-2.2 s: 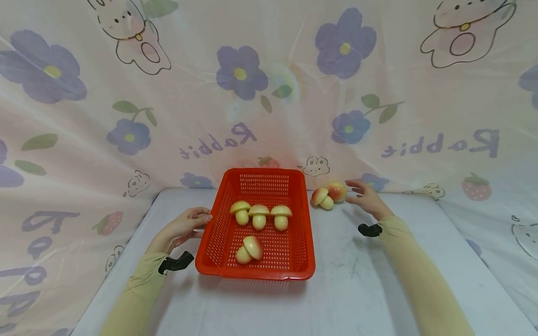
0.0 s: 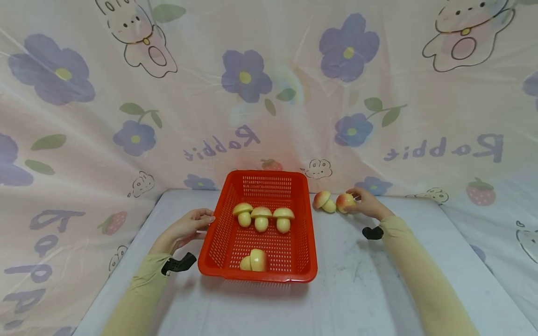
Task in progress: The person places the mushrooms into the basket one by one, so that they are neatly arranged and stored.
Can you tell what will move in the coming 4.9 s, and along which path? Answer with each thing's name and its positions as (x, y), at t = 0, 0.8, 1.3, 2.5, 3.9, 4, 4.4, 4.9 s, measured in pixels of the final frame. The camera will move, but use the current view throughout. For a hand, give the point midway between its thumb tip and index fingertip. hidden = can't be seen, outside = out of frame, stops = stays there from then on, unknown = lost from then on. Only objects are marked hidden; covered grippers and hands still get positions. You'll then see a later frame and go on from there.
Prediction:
yellow toy mushroom with reddish cap: (346, 203) (351, 212) (355, 221) (339, 217) (273, 254) (273, 254) (273, 256) (263, 256)
yellow toy mushroom with reddish cap: (254, 260) (254, 260) (254, 260) (254, 260) (254, 260) (254, 260) (254, 260) (241, 259)
right hand: (348, 202) (351, 210) (356, 215) (343, 211) (273, 248) (272, 249) (270, 253) (262, 253)

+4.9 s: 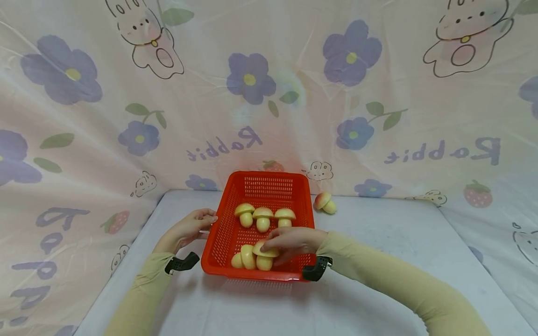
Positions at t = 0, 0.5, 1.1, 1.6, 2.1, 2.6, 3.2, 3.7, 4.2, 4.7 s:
yellow toy mushroom with reddish cap: (266, 255) (256, 242) (260, 245) (260, 253) stops
yellow toy mushroom with reddish cap: (245, 258) (237, 245) stops
right hand: (265, 252) (255, 239) (259, 241) (260, 250) (263, 248) (262, 244) (266, 243) (263, 246) (263, 244) (267, 233)

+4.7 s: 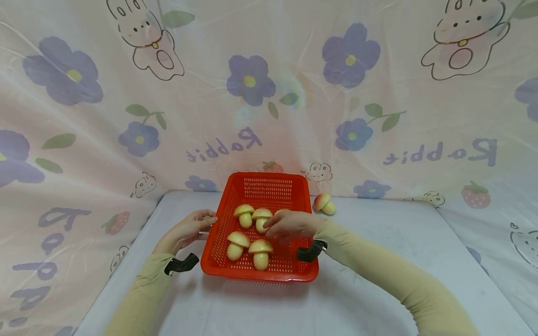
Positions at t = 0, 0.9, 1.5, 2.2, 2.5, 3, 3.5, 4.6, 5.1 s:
right hand: (267, 234) (295, 207) (327, 194) (346, 197) (343, 198) (338, 198) (334, 201) (329, 199) (327, 199)

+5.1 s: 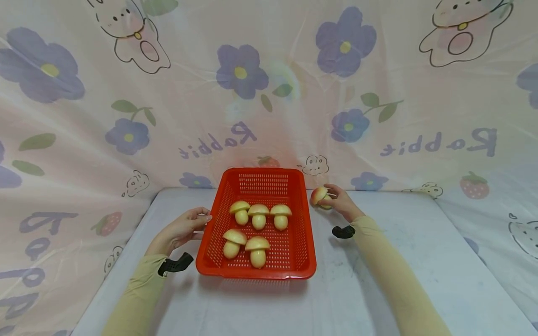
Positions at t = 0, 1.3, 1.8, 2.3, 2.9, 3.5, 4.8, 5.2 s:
yellow toy mushroom with reddish cap: (321, 198) (324, 197) (325, 198) (327, 201) (331, 207) (334, 213) (343, 215) (338, 215)
right hand: (324, 194) (327, 194) (327, 195) (330, 197) (334, 203) (340, 207) (347, 211) (342, 210)

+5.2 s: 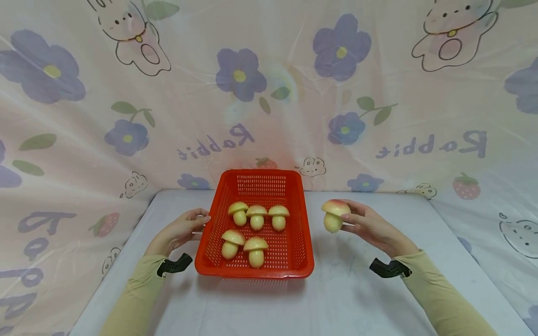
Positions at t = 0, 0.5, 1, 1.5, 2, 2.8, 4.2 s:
yellow toy mushroom with reddish cap: (335, 215) (324, 215) (308, 217) (292, 220) (280, 223) (274, 231) (280, 248)
right hand: (339, 210) (329, 211) (313, 213) (294, 216) (282, 219) (276, 226) (280, 244)

